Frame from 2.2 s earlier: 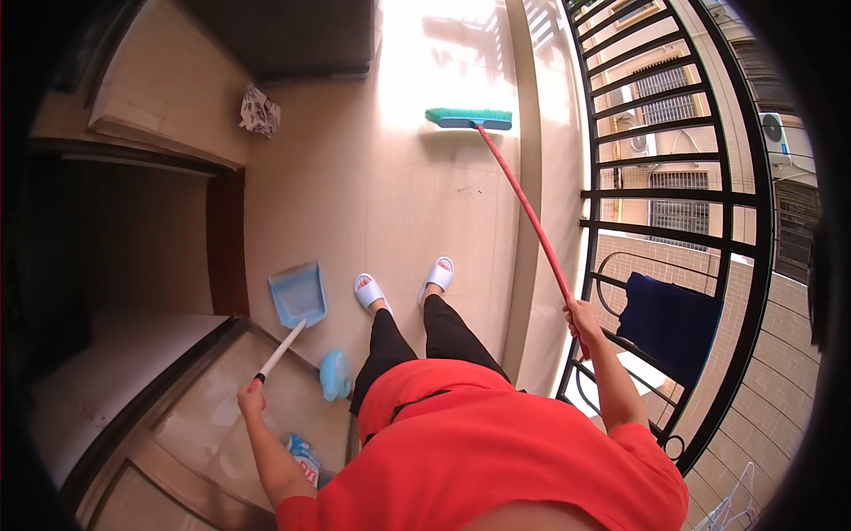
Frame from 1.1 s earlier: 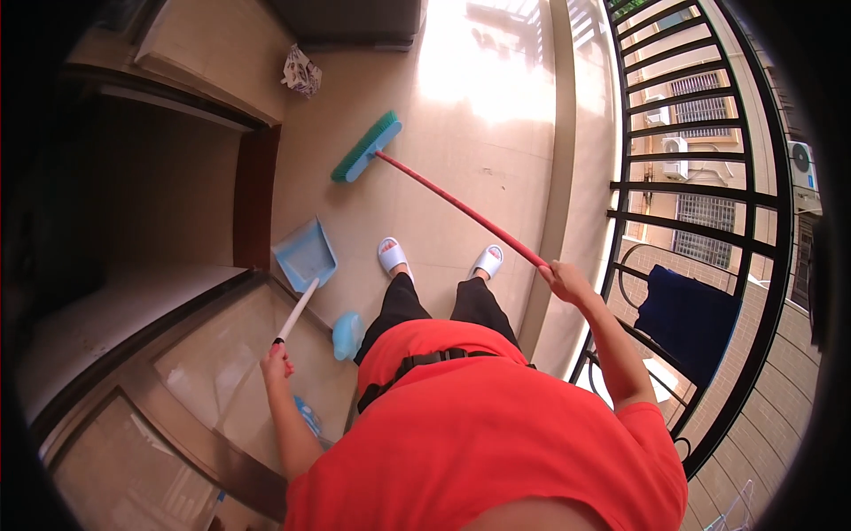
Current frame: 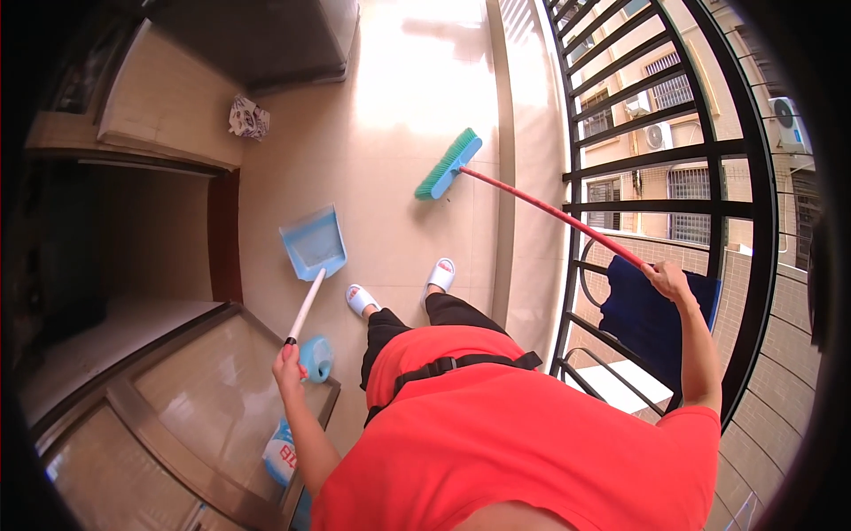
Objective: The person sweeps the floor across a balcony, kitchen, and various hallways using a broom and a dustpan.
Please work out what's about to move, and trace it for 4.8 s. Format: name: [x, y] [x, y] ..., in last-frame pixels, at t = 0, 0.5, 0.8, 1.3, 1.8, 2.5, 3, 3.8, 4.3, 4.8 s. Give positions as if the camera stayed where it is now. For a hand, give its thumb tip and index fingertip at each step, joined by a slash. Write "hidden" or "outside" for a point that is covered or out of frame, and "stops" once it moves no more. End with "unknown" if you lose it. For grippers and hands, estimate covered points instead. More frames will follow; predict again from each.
broom with red handle and green bristles: [532, 200] [501, 216] [470, 265] [439, 274] [401, 270] [428, 252] [433, 273] [446, 267] [437, 222] [409, 222]
blue dustpan with long white handle: [316, 252] [339, 229] [322, 212] [305, 194] [314, 208] [360, 216] [375, 219] [371, 223] [353, 244] [326, 271]
left hand: [292, 346]/[295, 349] [288, 320]/[287, 319] [264, 281]/[263, 280] [237, 247]/[236, 233] [251, 252]/[249, 237] [322, 235]/[316, 229] [345, 221]/[339, 220] [327, 230]/[321, 229] [303, 266]/[297, 262] [261, 319]/[257, 304]
right hand: [642, 264]/[654, 278] [524, 289]/[526, 310] [486, 365]/[485, 384] [423, 384]/[411, 399] [383, 371]/[365, 385] [409, 287]/[407, 294] [426, 330]/[427, 333] [442, 337]/[448, 336] [444, 260]/[447, 260] [444, 290]/[448, 289]

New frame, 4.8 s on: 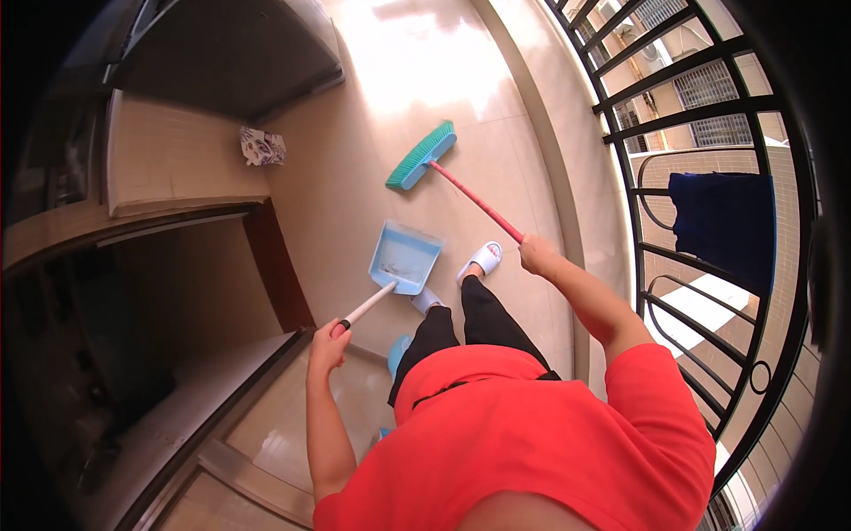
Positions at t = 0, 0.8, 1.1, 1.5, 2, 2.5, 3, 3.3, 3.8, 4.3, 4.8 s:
broom with red handle and green bristles: [469, 194] [529, 206] [536, 175] [528, 253] [515, 291] [536, 219] [512, 321] [537, 278] [525, 256] [515, 301] [489, 266]
blue dustpan with long white handle: [403, 265] [399, 261] [427, 245] [435, 244] [433, 256] [438, 273] [434, 292] [429, 292] [425, 288] [428, 297] [443, 329]
left hand: [349, 334]/[339, 321] [370, 313]/[359, 300] [396, 299]/[383, 287] [408, 278]/[402, 280] [408, 284]/[403, 286] [408, 320]/[401, 320] [409, 320]/[405, 323] [404, 327]/[402, 331] [405, 329]/[400, 328] [414, 344]/[407, 341] [429, 382]/[418, 376]
right hand: [524, 252]/[527, 250] [576, 283]/[584, 290] [556, 216]/[566, 222] [554, 303]/[556, 297] [566, 360]/[568, 353] [559, 258]/[561, 257] [565, 363]/[566, 358] [586, 337]/[587, 329] [554, 294]/[559, 294] [582, 342]/[582, 333] [520, 285]/[523, 284]

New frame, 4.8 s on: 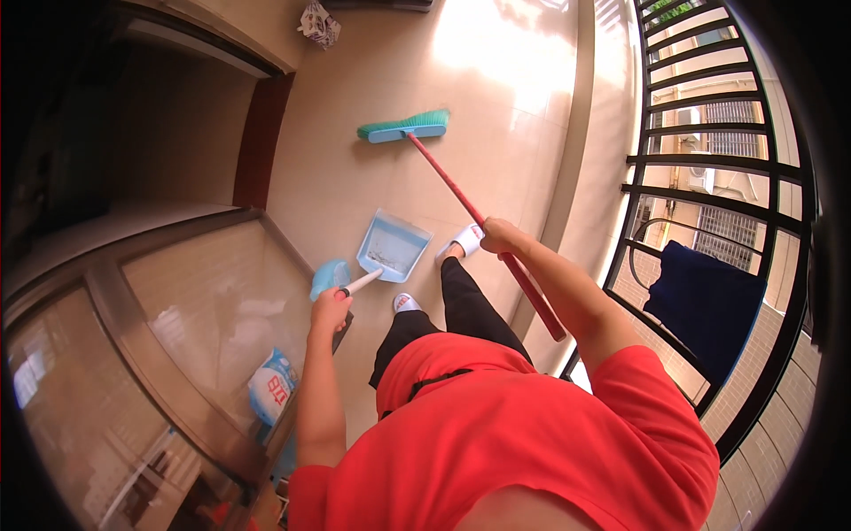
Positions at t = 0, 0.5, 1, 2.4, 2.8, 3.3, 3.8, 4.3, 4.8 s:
broom with red handle and green bristles: [471, 210] [444, 346] [495, 263] [482, 342] [458, 429] [490, 389] [501, 359] [485, 398] [475, 442]
blue dustpan with long white handle: [391, 252] [377, 286] [399, 312] [394, 369] [393, 380] [401, 389] [414, 389] [407, 399] [409, 406]
left hand: [350, 299]/[341, 290] [351, 312]/[346, 312] [373, 358]/[363, 349] [375, 400]/[372, 402] [374, 408]/[371, 410] [385, 428]/[376, 419] [392, 433]/[384, 423] [394, 426]/[389, 424] [392, 434]/[386, 428]
right hand: [492, 243]/[494, 245] [497, 411]/[500, 404] [516, 299]/[518, 294] [505, 374]/[507, 363] [504, 469]/[506, 461] [526, 430]/[529, 421] [522, 386]/[525, 384] [506, 424]/[510, 420] [514, 481]/[516, 475]

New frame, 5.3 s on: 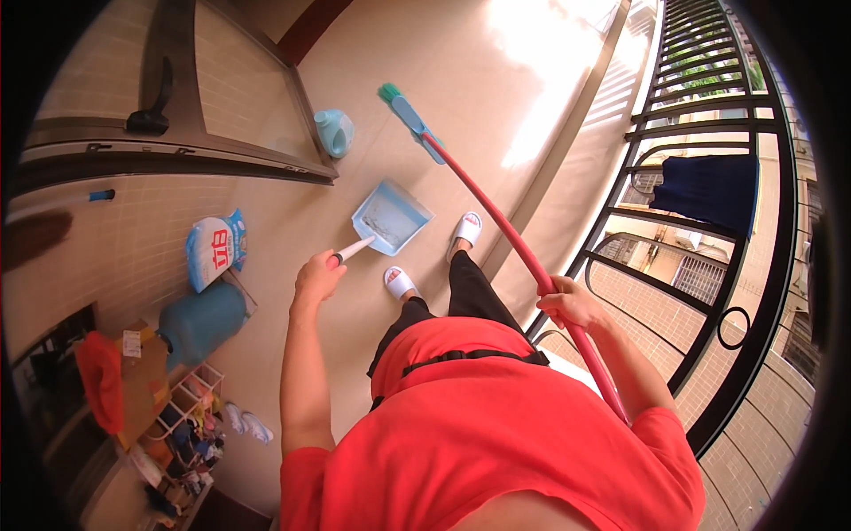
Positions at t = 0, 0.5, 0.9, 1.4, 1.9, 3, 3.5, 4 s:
broom with red handle and green bristles: [503, 223] [510, 217] [521, 210] [520, 216] [477, 226] [517, 279] [459, 316] [466, 318]
blue dustpan with long white handle: [388, 222] [387, 207] [407, 154] [379, 217] [362, 244] [370, 263] [380, 265] [374, 268]
left hand: [343, 269]/[333, 254] [338, 260]/[326, 245] [345, 232]/[332, 217] [326, 268]/[316, 249] [316, 282]/[308, 264] [330, 298]/[324, 285] [347, 285]/[340, 283] [331, 300]/[324, 285]
right hand: [542, 304]/[543, 296] [540, 288]/[539, 281] [546, 287]/[548, 281] [539, 280]/[541, 276] [494, 257]/[496, 249] [535, 324]/[538, 316] [472, 352]/[475, 352] [493, 385]/[495, 377]

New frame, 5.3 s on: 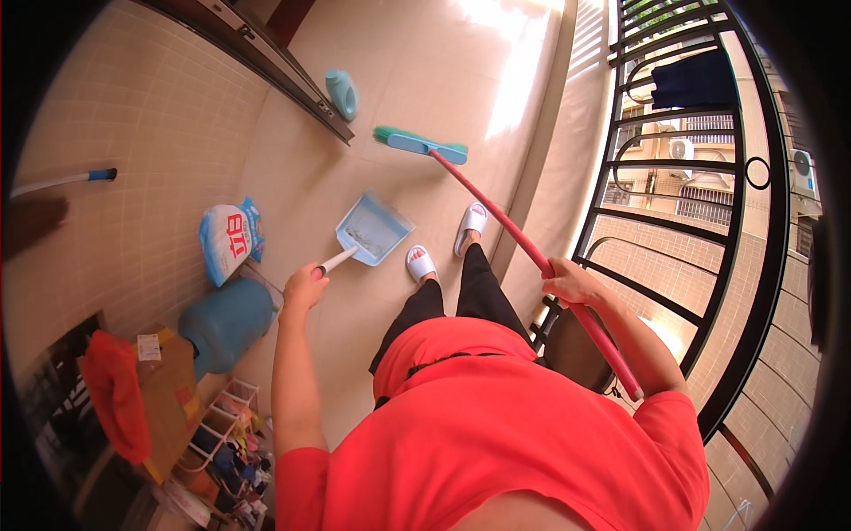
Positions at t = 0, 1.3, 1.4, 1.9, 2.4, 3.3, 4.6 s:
broom with red handle and green bristles: [511, 227] [497, 263] [510, 253] [533, 230] [545, 233] [604, 54] outside
blue dustpan with long white handle: [370, 234] [352, 271] [352, 270] [324, 299] [344, 272] [467, 8] outside
left hand: [327, 281]/[319, 271] [309, 335]/[301, 322] [304, 350]/[297, 337] [294, 408]/[296, 410] [303, 378]/[304, 378] [430, 139]/[417, 138] outside
right hand: [545, 287]/[548, 281] [538, 317]/[538, 310] [544, 308]/[544, 301] [554, 275]/[553, 273] [561, 273]/[566, 281] [629, 114]/[631, 119] outside

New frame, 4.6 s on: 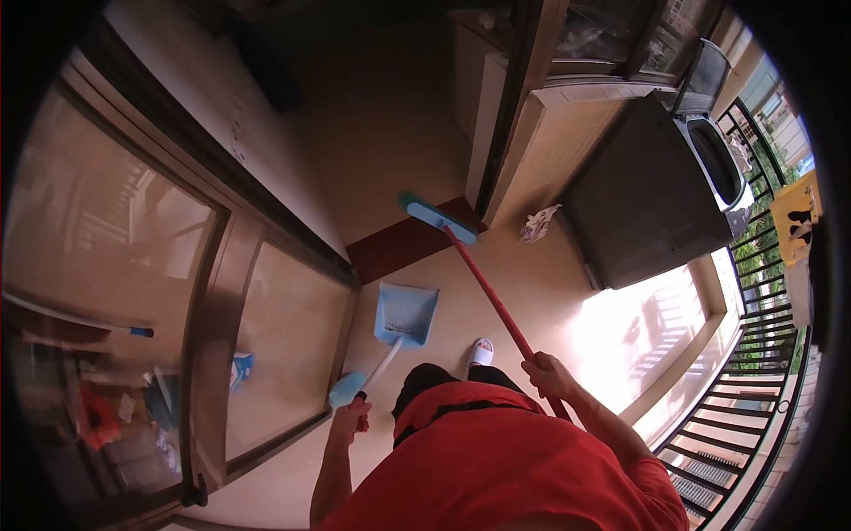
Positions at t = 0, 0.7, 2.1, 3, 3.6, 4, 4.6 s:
broom with red handle and green bristles: [492, 296] [419, 148] [418, 80] [425, 63] [434, 82] [417, 64] [389, 87]
blue dustpan with long white handle: [404, 323] [375, 276] [369, 192] [373, 207] [376, 204] [375, 226] [368, 257]
left hand: [370, 404]/[365, 413] [384, 373]/[384, 379] [368, 243]/[370, 255] [371, 258]/[373, 272] [372, 250]/[373, 265] [376, 283]/[378, 297] [375, 331]/[377, 341]
right hand: [526, 364]/[531, 371] [444, 138]/[442, 130] [432, 51]/[431, 49] [445, 40]/[442, 39] [434, 60]/[432, 60] [432, 49]/[434, 48] [401, 62]/[402, 58]

